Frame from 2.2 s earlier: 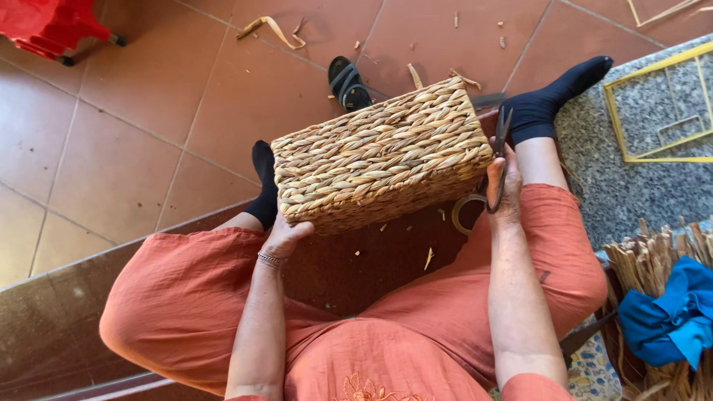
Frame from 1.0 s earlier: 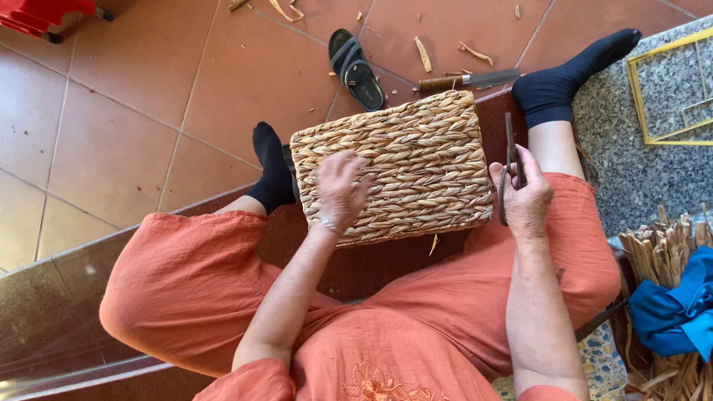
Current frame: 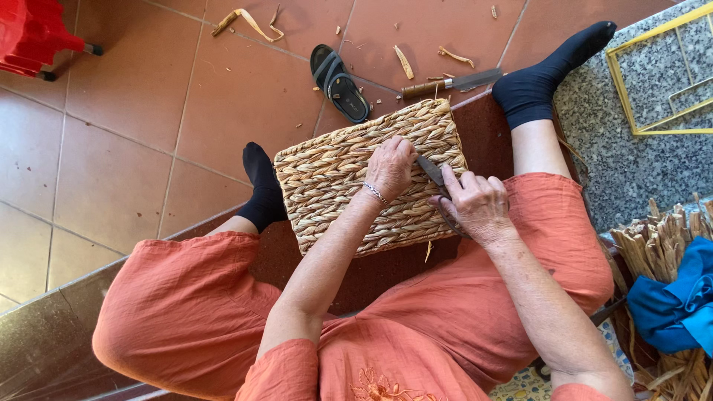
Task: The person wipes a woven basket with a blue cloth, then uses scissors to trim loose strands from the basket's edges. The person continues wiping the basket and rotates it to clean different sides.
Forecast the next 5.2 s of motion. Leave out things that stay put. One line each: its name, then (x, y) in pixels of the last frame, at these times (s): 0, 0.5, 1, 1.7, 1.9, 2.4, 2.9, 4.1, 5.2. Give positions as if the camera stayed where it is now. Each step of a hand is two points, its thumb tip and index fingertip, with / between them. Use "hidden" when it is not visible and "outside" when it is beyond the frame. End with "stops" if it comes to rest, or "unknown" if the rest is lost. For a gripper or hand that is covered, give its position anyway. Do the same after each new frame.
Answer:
rectangular woven basket: (371, 178) (378, 181) (370, 189) (364, 194) (365, 194) (364, 193) (381, 185) (413, 192) (412, 208)
dark metal scissors: (443, 187) (477, 175) (388, 177) (329, 163) (327, 163) (341, 180) (505, 204) (510, 267) (622, 311)
left hand: (415, 156)/(411, 154) (296, 111)/(295, 115) (309, 143)/(306, 145) (313, 143)/(307, 143) (317, 144)/(312, 148) (300, 128)/(296, 137) (405, 129)/(390, 103) (333, 204)/(318, 170) (348, 230)/(307, 183)
right hand: (431, 201)/(445, 166) (463, 188)/(485, 158) (392, 195)/(395, 156) (334, 184)/(335, 145) (332, 184)/(332, 148) (342, 196)/(347, 160) (493, 195)/(504, 192) (494, 239)/(525, 210) (590, 279)/(636, 262)

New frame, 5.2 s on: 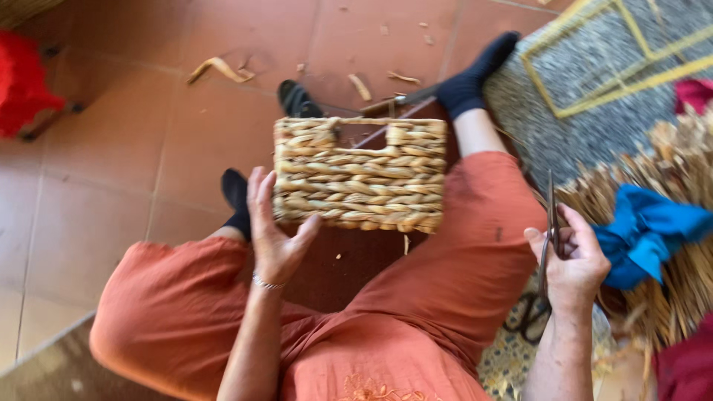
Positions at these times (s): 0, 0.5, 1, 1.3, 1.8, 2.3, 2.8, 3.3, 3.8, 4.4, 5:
rectangular woven basket: (360, 175) (369, 167) (361, 170) (367, 174) (376, 176) (385, 189) (378, 188) (380, 175) (321, 177) (299, 187) (308, 190)
dark metal scissors: (550, 234) (537, 286) (538, 293) (547, 299) stops
blue cloth: (644, 234) (644, 234) (644, 234) (644, 234) (679, 225) (427, 171) (427, 171) (325, 214) (412, 165) (394, 163) (425, 173)
left hand: (314, 217)/(272, 176) (295, 184)/(267, 150) (283, 183)/(253, 147) (294, 185)/(263, 144) (316, 184)/(287, 154) (342, 214)/(318, 178) (329, 212)/(304, 170) (307, 213)/(292, 178) (254, 212)/(244, 185) (299, 218)/(258, 164) (208, 211)/(188, 168)
right hand: (530, 228)/(560, 204) (518, 286)/(541, 274) (532, 294)/(543, 290) (594, 231)/(681, 242) (674, 243)/(700, 223) (406, 214)/(423, 194) (434, 202)/(442, 182) (345, 247)/(346, 223) (416, 188)/(420, 172) (397, 184)/(404, 174) (433, 165)/(423, 158)

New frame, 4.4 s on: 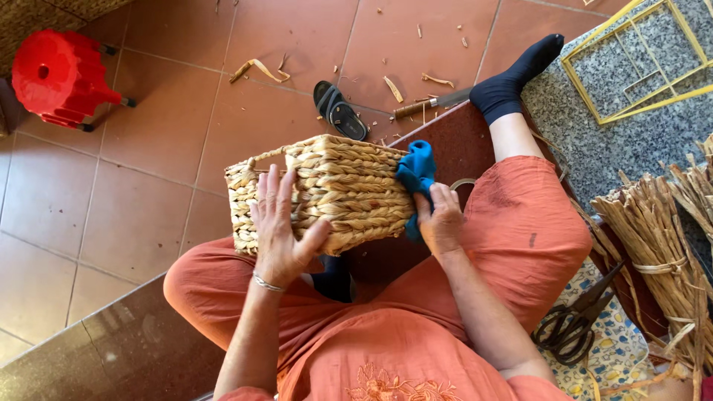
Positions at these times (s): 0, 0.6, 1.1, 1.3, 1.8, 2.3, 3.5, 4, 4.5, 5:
rectangular woven basket: (323, 195) (333, 198) (372, 186) (375, 181) (364, 183) (376, 173) (373, 175) (379, 165) (372, 181) (385, 181)
blue cloth: (417, 175) (447, 186) (476, 140) (377, 170) (437, 147) (299, 216) (404, 161) (304, 215) (468, 152) (310, 212)
left hand: (321, 224)/(286, 171) (238, 214)/(222, 171) (291, 192)/(292, 183) (288, 190)/(291, 183) (282, 188)/(285, 178) (275, 184)/(291, 178) (283, 186)/(289, 174) (271, 190)/(297, 179) (290, 195)/(286, 182) (282, 206)/(291, 188)
right hand: (419, 196)/(427, 186) (456, 178)/(447, 172) (466, 159)/(480, 154) (380, 202)/(382, 204) (441, 174)/(448, 171) (317, 247)/(305, 236) (409, 190)/(414, 182) (321, 242)/(314, 230) (474, 180)/(481, 177) (330, 242)/(321, 236)

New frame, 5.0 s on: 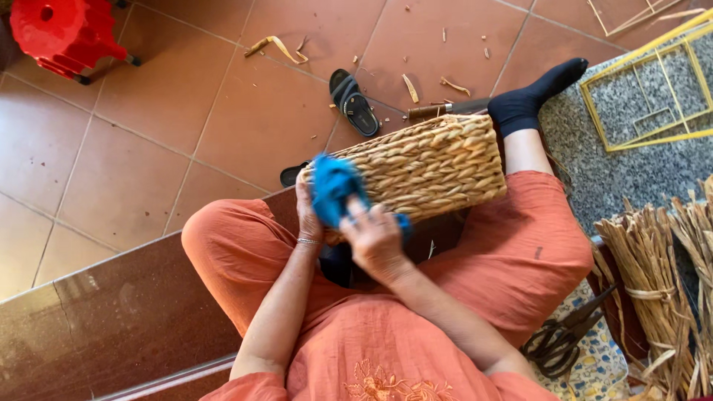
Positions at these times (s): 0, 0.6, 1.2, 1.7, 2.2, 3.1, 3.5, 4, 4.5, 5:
rectangular woven basket: (407, 173) (394, 172) (392, 169) (391, 169) (393, 172) (384, 172) (400, 166) (397, 186) (413, 167) (425, 175)
blue cloth: (338, 192) (495, 152) (499, 157) (498, 157) (502, 161) (474, 140) (329, 207) (505, 148) (541, 161) (398, 198)
left hand: (300, 183)/(309, 167) (299, 176)/(308, 163) (296, 173)/(309, 165) (297, 173)/(311, 165) (299, 175)/(307, 161) (295, 176)/(304, 163) (294, 177)/(300, 164) (298, 194)/(300, 176) (296, 181)/(313, 169) (314, 169)/(331, 157)
right hand: (354, 225)/(346, 217) (497, 180)/(508, 173) (469, 189)/(518, 157) (466, 187)/(519, 157) (478, 183)/(515, 165) (474, 176)/(483, 168) (361, 237)/(348, 220) (508, 152)/(510, 139) (539, 180)/(545, 162) (399, 249)/(408, 230)

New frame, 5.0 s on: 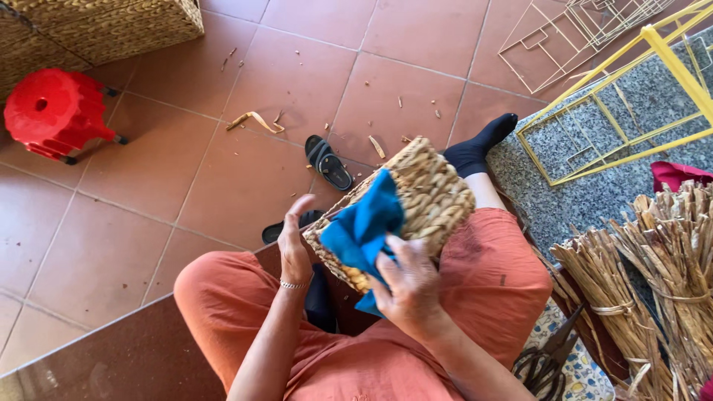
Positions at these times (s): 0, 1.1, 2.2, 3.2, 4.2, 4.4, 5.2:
rectangular woven basket: (392, 217) (364, 234) (360, 232) (366, 218) (361, 224) (354, 230) (381, 222)
blue cloth: (365, 228) (341, 245) (376, 195) (309, 290) (321, 326) (376, 311) (382, 234)
left hand: (295, 219)/(310, 209) (306, 227)/(315, 229) (302, 229)/(311, 232) (287, 221)/(307, 227) (300, 229)/(308, 225) (325, 200)/(320, 187) (337, 202)/(337, 211)
right hand: (371, 274)/(375, 254) (375, 263)/(363, 258) (371, 234)/(380, 201) (326, 321)/(314, 303) (352, 348)/(340, 332) (396, 320)/(387, 299) (391, 267)/(396, 242)

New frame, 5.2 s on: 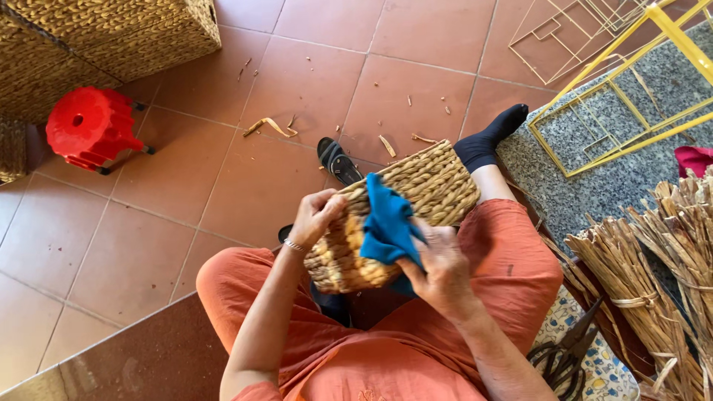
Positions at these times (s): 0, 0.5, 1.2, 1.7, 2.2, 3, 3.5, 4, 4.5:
rectangular woven basket: (390, 217) (369, 219) (372, 236) (375, 245) (369, 248) (372, 245) (380, 241) (399, 220) (388, 223)
blue cloth: (389, 226) (436, 178) (438, 186) (365, 237) (451, 210) (451, 204) (400, 228) (346, 255) (461, 200)
left hand: (347, 198)/(347, 207) (314, 205)/(316, 214) (318, 214)/(323, 224) (336, 207)/(338, 215) (348, 206)/(350, 215) (342, 203)/(343, 211) (330, 206)/(334, 218) (320, 203)/(321, 222) (325, 196)/(324, 212)
right hand: (398, 258)/(403, 234) (435, 201)/(443, 195) (440, 203)/(447, 191) (382, 259)/(387, 244) (445, 226)/(461, 218) (418, 206)/(429, 193) (409, 250)/(419, 243) (367, 290)/(369, 283) (458, 216)/(474, 214)

